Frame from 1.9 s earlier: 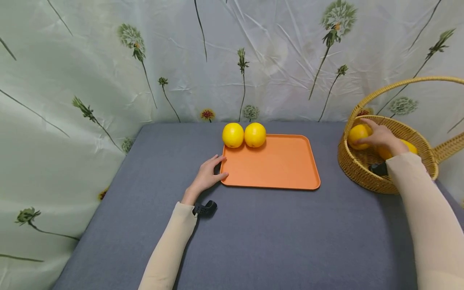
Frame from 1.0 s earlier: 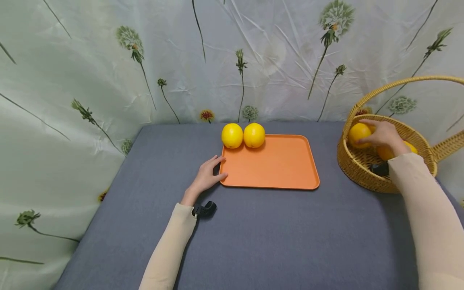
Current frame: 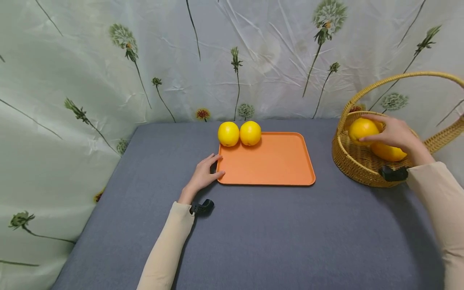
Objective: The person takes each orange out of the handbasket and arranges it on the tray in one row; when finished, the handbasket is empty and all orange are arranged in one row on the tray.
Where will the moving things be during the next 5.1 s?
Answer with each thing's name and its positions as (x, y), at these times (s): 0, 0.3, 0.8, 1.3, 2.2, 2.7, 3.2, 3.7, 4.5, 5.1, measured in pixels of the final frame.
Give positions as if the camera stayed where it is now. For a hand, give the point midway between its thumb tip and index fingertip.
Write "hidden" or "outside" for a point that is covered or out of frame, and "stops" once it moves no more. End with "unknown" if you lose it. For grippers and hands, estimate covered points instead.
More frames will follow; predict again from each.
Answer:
round orange: (364, 132) (367, 133) (366, 136) (358, 134) (325, 136) (303, 139) (291, 138) (287, 140) (279, 136) (272, 135)
right hand: (360, 126) (364, 128) (366, 131) (359, 131) (326, 135) (303, 137) (290, 137) (286, 138) (280, 135) (273, 133)

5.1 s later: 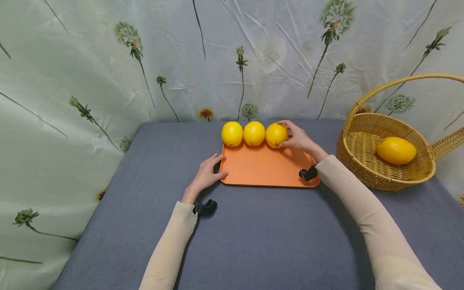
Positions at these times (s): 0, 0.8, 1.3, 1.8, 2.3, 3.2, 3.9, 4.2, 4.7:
right hand: (277, 134) (279, 134) (290, 134) (310, 136) (344, 133) (404, 131) (408, 138) (401, 139) (396, 144)

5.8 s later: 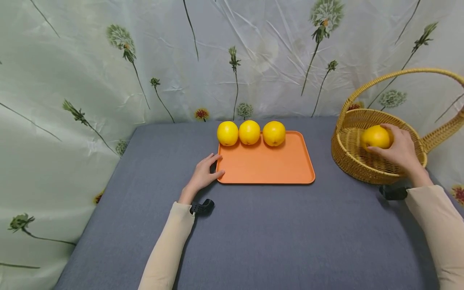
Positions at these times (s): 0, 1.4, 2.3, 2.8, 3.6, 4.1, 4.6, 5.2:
oval orange: (378, 139) (351, 128) (291, 146) (288, 149) (292, 155) (295, 150) (295, 142) (294, 138)
right hand: (376, 135) (352, 130) (300, 141) (289, 146) (286, 154) (290, 150) (290, 144) (290, 139)

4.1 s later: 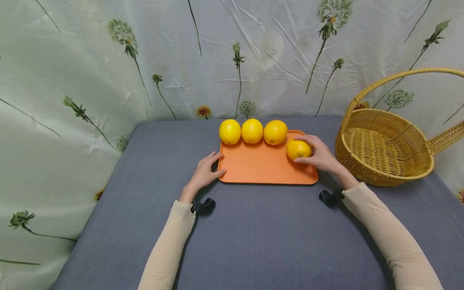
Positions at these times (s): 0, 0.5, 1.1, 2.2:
oval orange: (299, 150) (299, 142) (298, 138) (298, 133)
right hand: (294, 150) (293, 144) (294, 138) (296, 135)

